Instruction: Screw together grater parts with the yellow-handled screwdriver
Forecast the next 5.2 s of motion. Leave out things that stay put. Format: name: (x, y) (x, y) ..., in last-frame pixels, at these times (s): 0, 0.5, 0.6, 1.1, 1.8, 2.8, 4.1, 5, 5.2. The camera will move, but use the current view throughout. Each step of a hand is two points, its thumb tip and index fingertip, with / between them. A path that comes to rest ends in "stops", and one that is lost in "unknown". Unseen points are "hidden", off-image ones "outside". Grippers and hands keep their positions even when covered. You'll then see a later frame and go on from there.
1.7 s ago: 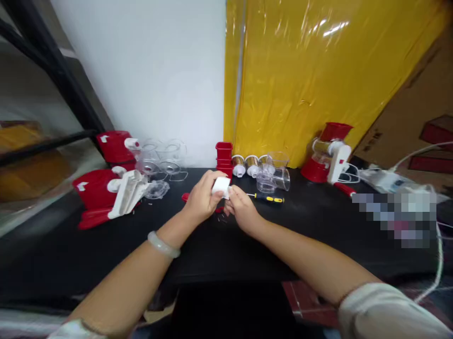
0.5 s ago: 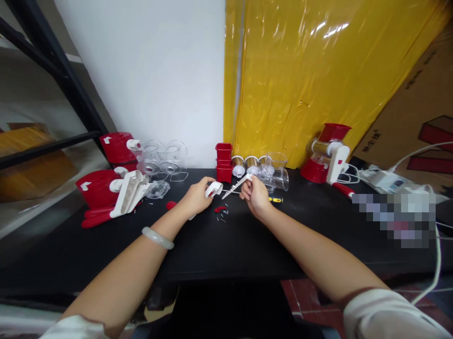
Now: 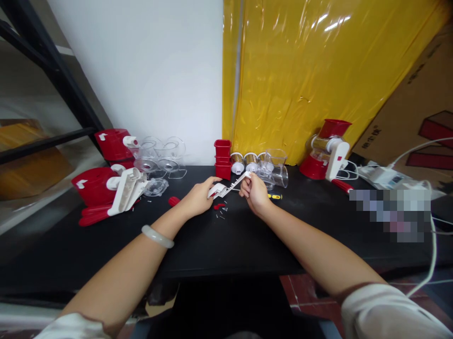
white crank arm with red grip: (213, 192) (216, 192) (216, 195) (203, 205) (203, 205) (203, 205) (209, 207) stops
flat white crank cover strip: (236, 184) (233, 182) (232, 184) (231, 181) (231, 187) (231, 188) (216, 194) (221, 190) (220, 189)
left hand: (210, 197)/(222, 180) (216, 199)/(225, 186) (221, 202)/(228, 185) (223, 189)/(226, 187) unknown
right hand: (246, 173)/(249, 182) (240, 174)/(243, 184) (241, 173)/(243, 184) (240, 172)/(242, 183) (233, 177)/(234, 187) (233, 178)/(234, 188) (225, 198)/(223, 198) (226, 194)/(224, 194) (226, 194)/(223, 193)

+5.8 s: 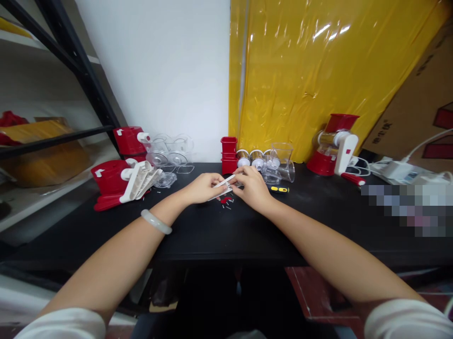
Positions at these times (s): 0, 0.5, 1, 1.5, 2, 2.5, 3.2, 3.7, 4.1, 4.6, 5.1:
white crank arm with red grip: (218, 195) (218, 194) (218, 194) (219, 193) (218, 194) (217, 196) (221, 187) (221, 186) (224, 187) (223, 187) (222, 191)
left hand: (230, 189)/(227, 189) (228, 189)/(226, 190) (229, 189)/(225, 190) (227, 187)/(224, 188) (228, 188)/(224, 190) (228, 189)/(225, 192) (221, 187)/(222, 189) (221, 186)/(222, 189) (224, 187)/(226, 187) (225, 188)/(227, 186) (227, 190)/(233, 180)
right hand: (232, 185)/(230, 185) (232, 186)/(229, 186) (232, 186)/(229, 186) (230, 188)/(228, 183) (228, 188)/(229, 186) (229, 187)/(229, 188) (227, 193)/(228, 195) (227, 197)/(229, 195) (237, 176)/(238, 167) (232, 181)/(236, 169) (231, 184)/(236, 172)

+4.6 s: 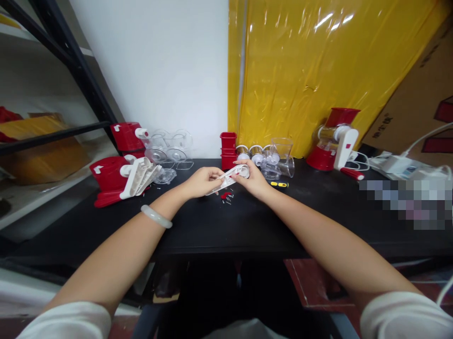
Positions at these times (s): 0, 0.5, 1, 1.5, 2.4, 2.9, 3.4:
white crank arm with red grip: (223, 183) (222, 186) (221, 189) (222, 190) (222, 187) (185, 189) (170, 191)
left hand: (225, 183)/(227, 182) (227, 186)/(233, 176) (225, 189)/(233, 177) (226, 190)/(232, 181) (227, 188)/(222, 191) (193, 184)/(188, 186) (179, 185)/(172, 185)
right hand: (231, 176)/(235, 164) (230, 180)/(235, 167) (231, 179)/(234, 168) (232, 177)/(235, 169) (231, 176)/(232, 168) (231, 175)/(231, 168) (230, 177)/(229, 174)

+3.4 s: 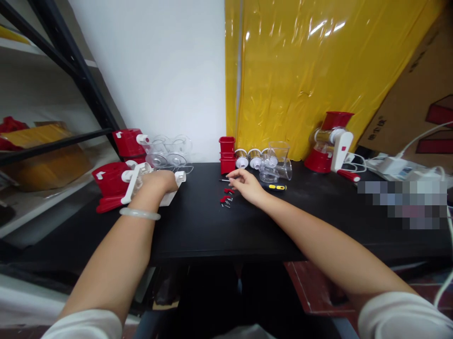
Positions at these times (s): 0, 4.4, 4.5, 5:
right hand: (229, 181)/(228, 178) (273, 175)/(284, 154) stops

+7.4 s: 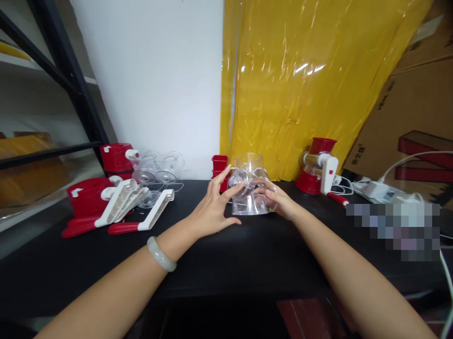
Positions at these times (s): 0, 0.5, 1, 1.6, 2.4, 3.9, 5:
clear plastic grater housing: (250, 186) (234, 194) (222, 183) (211, 177) (217, 190) (221, 196) (222, 195)
yellow and black screwdriver: (258, 208) (258, 208) (255, 208) (280, 186) (284, 182) stops
left hand: (241, 223)/(243, 182) (233, 201)/(227, 177) (231, 199)/(212, 171) (216, 184)/(206, 159) (220, 194)/(212, 174) (224, 199)/(220, 176) (224, 199)/(220, 176)
right hand: (263, 191)/(252, 184) (267, 180)/(252, 187) (260, 218)/(258, 208) (284, 180)/(286, 186) (290, 172)/(298, 179) (292, 169)/(299, 170) (293, 168)/(298, 172)

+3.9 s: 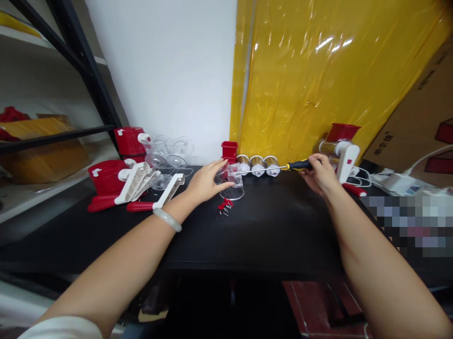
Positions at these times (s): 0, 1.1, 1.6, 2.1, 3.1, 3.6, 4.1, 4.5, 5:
right hand: (306, 156)/(313, 158) (307, 156)/(311, 159) (309, 155)/(311, 164) (313, 151)/(311, 161) (314, 152)/(311, 162) (314, 151)/(310, 161) (312, 153)/(311, 162) (328, 147)/(310, 160) (326, 148)/(312, 160)

